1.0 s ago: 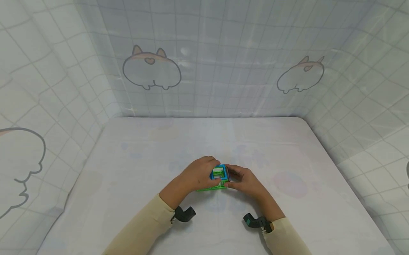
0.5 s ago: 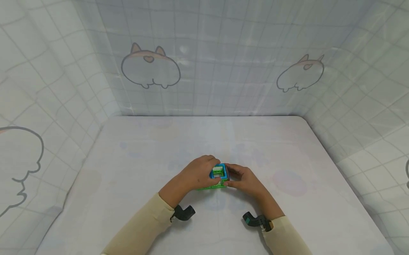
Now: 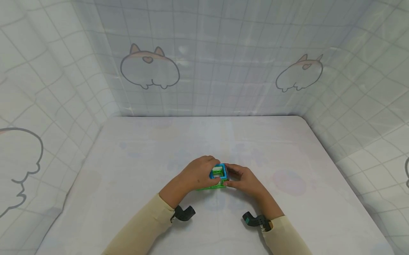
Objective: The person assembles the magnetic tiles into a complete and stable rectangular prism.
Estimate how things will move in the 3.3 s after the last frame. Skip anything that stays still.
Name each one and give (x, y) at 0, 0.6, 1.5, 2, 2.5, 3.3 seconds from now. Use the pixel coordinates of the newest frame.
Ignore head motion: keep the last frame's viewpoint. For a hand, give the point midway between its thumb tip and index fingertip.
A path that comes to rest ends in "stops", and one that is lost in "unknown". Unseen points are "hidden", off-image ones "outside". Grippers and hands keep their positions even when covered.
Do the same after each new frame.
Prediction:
blue square magnetic tile: (217, 171) (215, 173) (210, 175) (202, 174) stops
left hand: (215, 173) (216, 173) (214, 174) (203, 175) (200, 176) (198, 175)

